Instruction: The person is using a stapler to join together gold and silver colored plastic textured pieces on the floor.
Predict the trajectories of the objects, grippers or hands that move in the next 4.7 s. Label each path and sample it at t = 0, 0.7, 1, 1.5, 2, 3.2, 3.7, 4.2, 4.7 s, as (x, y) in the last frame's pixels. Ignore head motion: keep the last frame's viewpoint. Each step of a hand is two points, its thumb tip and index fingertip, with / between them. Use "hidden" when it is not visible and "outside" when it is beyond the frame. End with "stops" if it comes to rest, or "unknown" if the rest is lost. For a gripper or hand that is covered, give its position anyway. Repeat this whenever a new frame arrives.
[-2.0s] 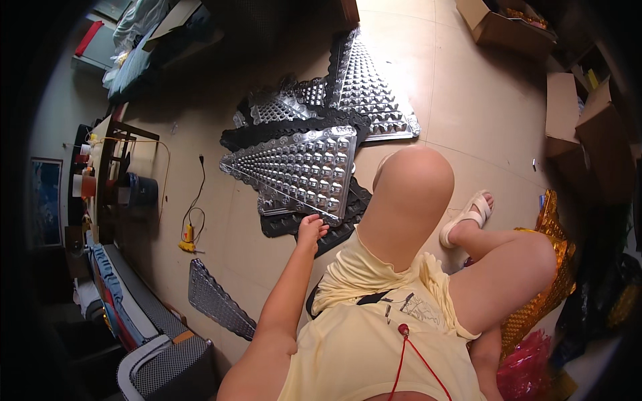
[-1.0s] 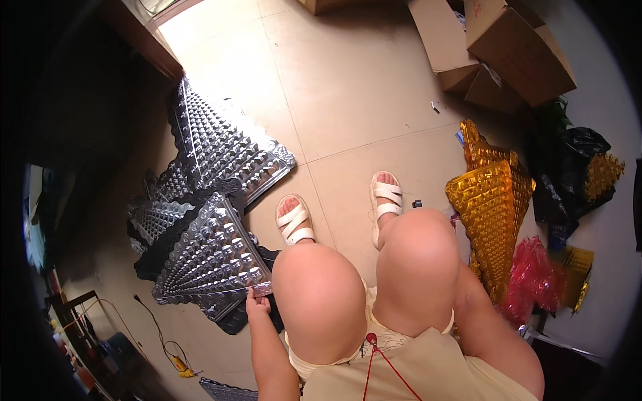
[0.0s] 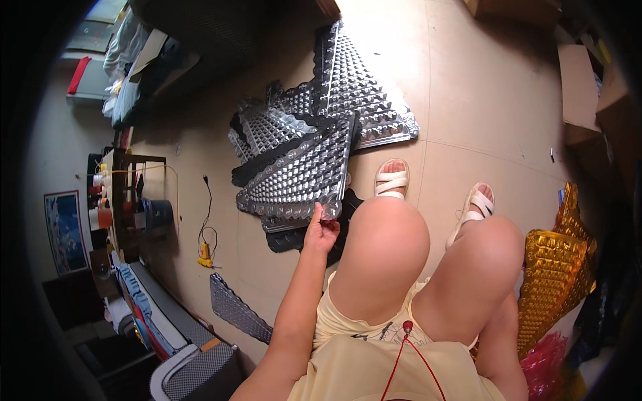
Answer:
silver embossed triangular plastic piece: (304, 175) (275, 205) (262, 211) (259, 206) (269, 205) (335, 40) (361, 172) (377, 169) (379, 167)
left hand: (316, 203)/(323, 208) (308, 198)/(322, 210) (288, 202)/(314, 200) (304, 201)/(332, 192) (315, 193)/(344, 193) (264, 118)/(267, 112) (404, 199)/(402, 196) (409, 203)/(406, 200) (417, 204)/(415, 204)
right hand: (502, 225)/(506, 224) (350, 199)/(311, 185) (322, 182)/(311, 179) (340, 203)/(325, 193) (338, 203)/(347, 192) (485, 154)/(462, 132) (432, 214)/(422, 195) (435, 206)/(432, 213) (442, 202)/(435, 212)

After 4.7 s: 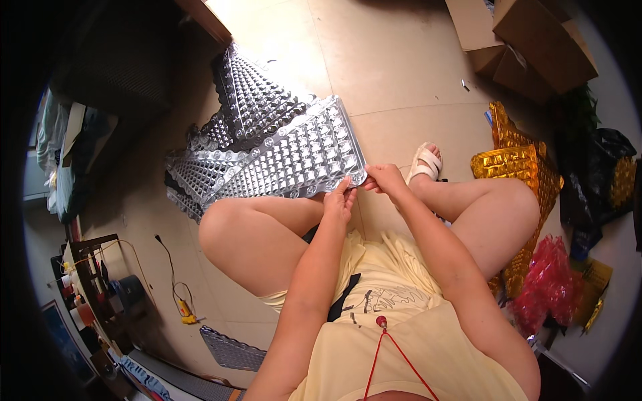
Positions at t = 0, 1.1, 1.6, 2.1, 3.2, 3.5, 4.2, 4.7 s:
silver embossed triangular plastic piece: (299, 158) (300, 156) (309, 146) (326, 110) (363, 109) (367, 109) (370, 113) (372, 113)
black stapler: hidden hidden hidden (439, 199) (425, 156) (427, 156) (427, 157) (432, 155)
left hand: (347, 177)/(346, 179) (344, 178)/(343, 179) (344, 160)/(342, 160) (352, 107)/(353, 109) (410, 138)/(405, 139) (413, 139)/(408, 140) (415, 144)/(410, 145) (401, 141)/(401, 146)
right hand: (368, 165)/(366, 176) (369, 171)/(371, 175) (534, 129)/(530, 119) (433, 210)/(451, 202) (424, 164)/(426, 166) (423, 160)/(425, 163) (419, 160)/(423, 166) (430, 161)/(434, 163)

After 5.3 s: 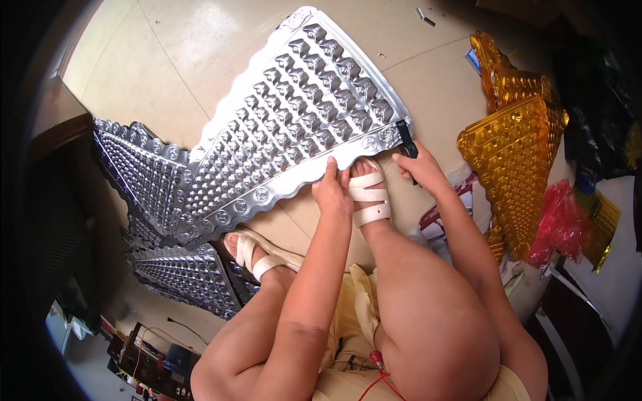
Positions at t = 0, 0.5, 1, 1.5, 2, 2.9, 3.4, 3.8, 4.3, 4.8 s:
silver embossed triangular plastic piece: (295, 118) (305, 116) (311, 115) (317, 109) (325, 100) (159, 69) (192, 110) stops
black stapler: (407, 143) (379, 153) (386, 149) (397, 143) (409, 151) (426, 155) (427, 154) (415, 160) (393, 272) outside
left hand: (330, 158)/(332, 159) (350, 152)/(347, 151) (358, 145)/(357, 146) (361, 145)/(357, 145) (335, 150)/(331, 152) (145, 181)/(153, 171) (162, 184)/(172, 179) (262, 166)/(262, 152) (415, 311)/(361, 235) outside
right hand: (397, 156)/(402, 154) (370, 167)/(376, 161) (374, 161)/(379, 163) (383, 155)/(391, 154) (400, 147)/(400, 151) (420, 171)/(440, 159) (418, 168)/(435, 159) (415, 166)/(402, 155) (402, 305)/(383, 247) outside

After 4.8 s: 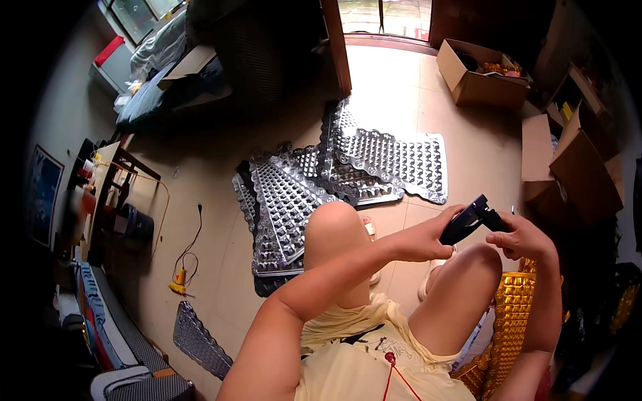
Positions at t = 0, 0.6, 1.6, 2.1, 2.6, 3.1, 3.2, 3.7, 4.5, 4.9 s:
black stapler: (469, 221) (450, 222) (459, 196) (449, 167) (432, 173) (433, 183) (433, 187) (430, 186) (428, 196) (436, 200)
strip of staples: (513, 212) (513, 212) (513, 212) (513, 212) (513, 212) (513, 212) (513, 212) (513, 212) (479, 223) (468, 193)
left hand: (453, 248)/(469, 205) (451, 259)/(451, 240) (488, 209)/(470, 185) (473, 165)/(465, 159) (442, 172)/(438, 171) (442, 184)/(438, 184) (441, 188)/(438, 187) (438, 188)/(436, 187) (437, 198)/(434, 194) (444, 205)/(443, 199)
right hand: (492, 238)/(490, 226) (530, 205)/(514, 150) (514, 160)/(494, 162) (485, 163)/(470, 167) (483, 233)/(482, 231) (488, 229)/(487, 221) (488, 225)/(487, 217) (509, 222)/(514, 216) (478, 228)/(478, 228) (466, 201)/(463, 198)

